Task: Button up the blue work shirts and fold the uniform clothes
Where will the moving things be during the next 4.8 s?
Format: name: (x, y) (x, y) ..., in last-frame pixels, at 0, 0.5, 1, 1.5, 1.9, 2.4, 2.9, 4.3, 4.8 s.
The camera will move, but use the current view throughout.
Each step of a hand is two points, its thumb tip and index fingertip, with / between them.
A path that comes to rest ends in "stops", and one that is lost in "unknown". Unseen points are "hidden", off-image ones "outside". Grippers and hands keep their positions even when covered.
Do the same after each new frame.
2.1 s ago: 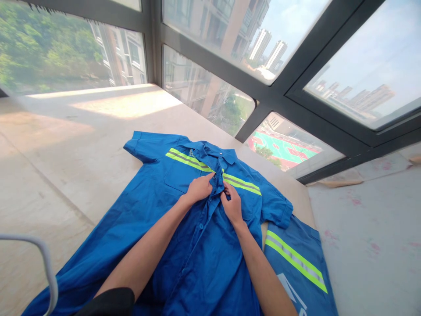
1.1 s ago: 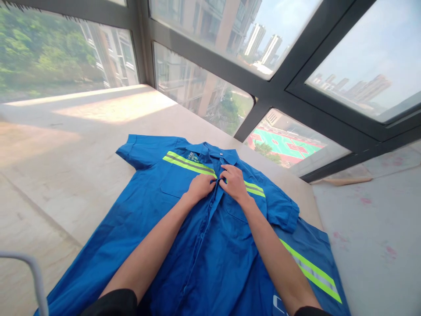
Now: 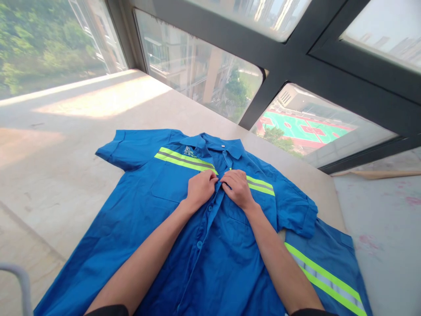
left hand: (215, 179)/(215, 180) (217, 176)/(217, 178) (220, 186)/(218, 179) (213, 183)/(219, 180) stops

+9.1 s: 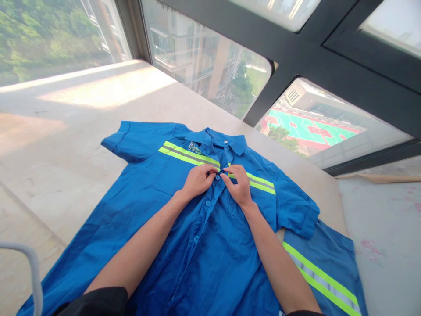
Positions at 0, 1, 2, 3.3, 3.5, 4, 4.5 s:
blue work shirt with reflective stripes: (197, 239) (198, 235) (200, 234) (201, 222) (199, 218) stops
left hand: (215, 174)/(219, 173) (220, 176)/(221, 166) (224, 179)/(220, 164) (221, 177)/(216, 161) (222, 177)/(216, 161) (221, 177)/(216, 161) (224, 179)/(216, 161)
right hand: (223, 174)/(222, 171) (234, 175)/(228, 157) (222, 179)/(225, 159) (232, 169)/(228, 152) (230, 160)/(222, 139) (240, 156)/(233, 154) (252, 180)/(243, 168)

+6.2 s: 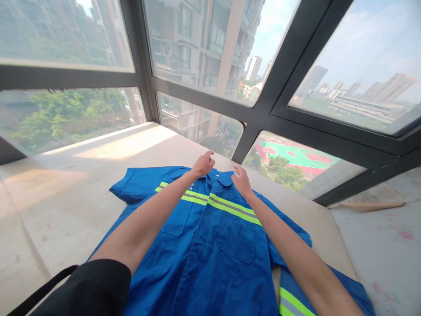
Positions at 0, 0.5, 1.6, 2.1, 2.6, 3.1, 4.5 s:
blue work shirt with reflective stripes: (197, 248) (195, 247) (199, 240) (200, 232) (199, 224) stops
left hand: (208, 160)/(212, 154) (206, 183)/(208, 186) (212, 181)/(214, 180) (211, 185)/(210, 188) (212, 187)/(214, 186) (215, 189)/(215, 189) (209, 185)/(212, 187)
right hand: (234, 176)/(232, 166) (220, 187)/(211, 176) (217, 182)/(215, 184) (222, 183)/(219, 183) (216, 186)/(217, 184) (217, 186)/(216, 182) (216, 188)/(212, 189)

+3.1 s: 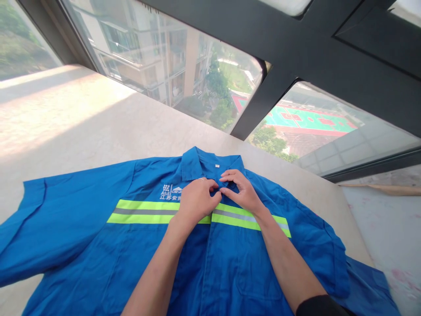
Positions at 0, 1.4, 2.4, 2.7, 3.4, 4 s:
left hand: (218, 191)/(218, 189) (208, 185)/(212, 185) (214, 182)/(215, 181) (213, 183)/(216, 181) (215, 181)/(216, 180) (216, 181)/(218, 182)
right hand: (222, 188)/(220, 182) (219, 188)/(213, 190) (218, 184)/(214, 187) (219, 189)/(212, 190) (220, 188)/(215, 186) (219, 188)/(214, 182)

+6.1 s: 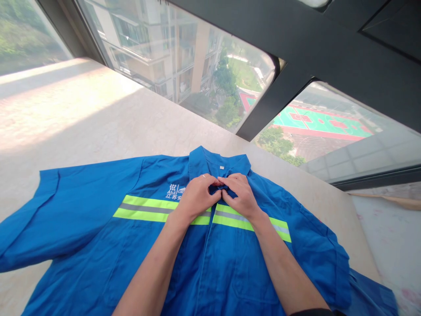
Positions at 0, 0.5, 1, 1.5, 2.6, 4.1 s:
left hand: (219, 191)/(221, 187) (216, 190)/(224, 191) (216, 191)/(224, 184) (215, 190)/(223, 186) (215, 183)/(216, 179) (216, 189)/(218, 191)
right hand: (224, 188)/(216, 178) (223, 186)/(218, 177) (223, 186)/(218, 177) (222, 185)/(216, 180) (222, 191)/(216, 190) (222, 188)/(218, 187)

